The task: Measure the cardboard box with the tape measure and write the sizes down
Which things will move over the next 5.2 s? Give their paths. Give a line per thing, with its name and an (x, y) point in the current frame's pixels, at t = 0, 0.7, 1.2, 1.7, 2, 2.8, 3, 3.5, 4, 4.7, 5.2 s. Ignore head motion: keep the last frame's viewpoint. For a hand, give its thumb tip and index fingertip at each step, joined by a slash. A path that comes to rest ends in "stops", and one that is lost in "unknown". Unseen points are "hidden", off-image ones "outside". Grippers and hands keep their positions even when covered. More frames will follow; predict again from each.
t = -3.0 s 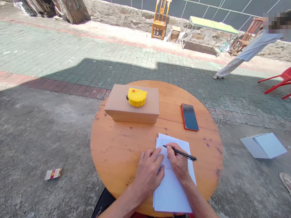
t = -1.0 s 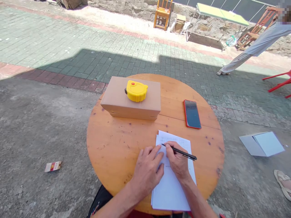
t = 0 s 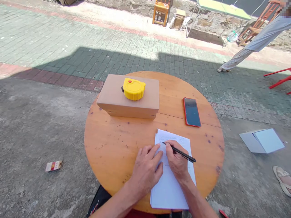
black pen: (180, 152) (185, 151) (190, 152) (187, 153) (185, 152) (191, 152) (194, 153) (214, 179) (195, 184) (189, 182) outside
right hand: (169, 143)/(165, 145) (173, 143)/(169, 144) (174, 143)/(170, 144) (171, 143)/(168, 144) (171, 143)/(167, 144) (175, 142)/(171, 143) (177, 140)/(173, 140) (180, 143)/(175, 141) (172, 148)/(168, 147) (169, 149)/(167, 149) (203, 145)/(194, 141)

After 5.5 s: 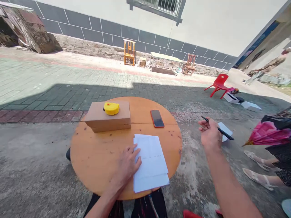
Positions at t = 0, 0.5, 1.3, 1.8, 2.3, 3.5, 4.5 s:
black pen: (218, 128) (159, 153) (147, 144) (152, 132) (155, 135) stops
yellow tape measure: (111, 108) (111, 108) (111, 108) (111, 108) (111, 108) (143, 141) (147, 154)
left hand: (137, 157)/(140, 151) (136, 157)/(138, 151) (126, 157)/(129, 150) (125, 157)/(128, 150) (125, 157)/(128, 150) (125, 157)/(128, 151) (125, 162)/(129, 155)
right hand: (206, 120)/(202, 120) (157, 149)/(153, 143) (150, 139)/(144, 137) (154, 132)/(153, 131) unknown

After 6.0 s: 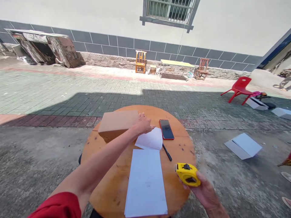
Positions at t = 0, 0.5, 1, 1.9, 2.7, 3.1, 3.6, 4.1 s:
yellow tape measure: (187, 174) (180, 147) (183, 146) stops
phone in red case: (166, 129) (166, 129) (166, 129) (164, 127) (152, 164) (160, 156) stops
stack of white paper: (146, 182) (146, 182) (146, 182) (146, 182) (146, 182) (147, 181) (156, 170) (155, 171)
white sheet with handwriting: (151, 140) (151, 139) (151, 139) (149, 174) (146, 175) (147, 176) (156, 166) (156, 166)
right hand: (195, 170)/(183, 170) (178, 150)/(180, 140) (175, 140)/(172, 137) (161, 129)/(167, 126) (159, 166)/(162, 159) (168, 153)/(169, 153) (175, 155)/(174, 154) (139, 123)/(141, 122)

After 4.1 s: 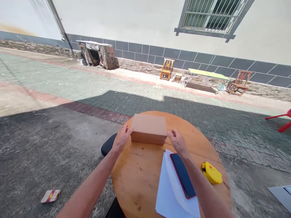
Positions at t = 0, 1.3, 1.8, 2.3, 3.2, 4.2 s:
yellow tape measure: (212, 173) (211, 171) outside outside (193, 151) (193, 152)
brown cardboard box: (149, 129) (142, 164) stops
right hand: (168, 133)/(169, 131) (215, 180)/(214, 165) outside unknown

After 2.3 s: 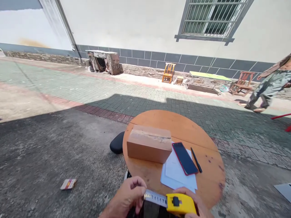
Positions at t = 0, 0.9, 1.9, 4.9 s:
yellow tape measure: (181, 204) (190, 136) (190, 136) (158, 165)
brown cardboard box: (150, 144) (150, 144) (150, 144) (151, 133)
left hand: (146, 186)/(143, 190) (135, 126)/(133, 128) (135, 124)/(132, 129) (141, 121)/(142, 117)

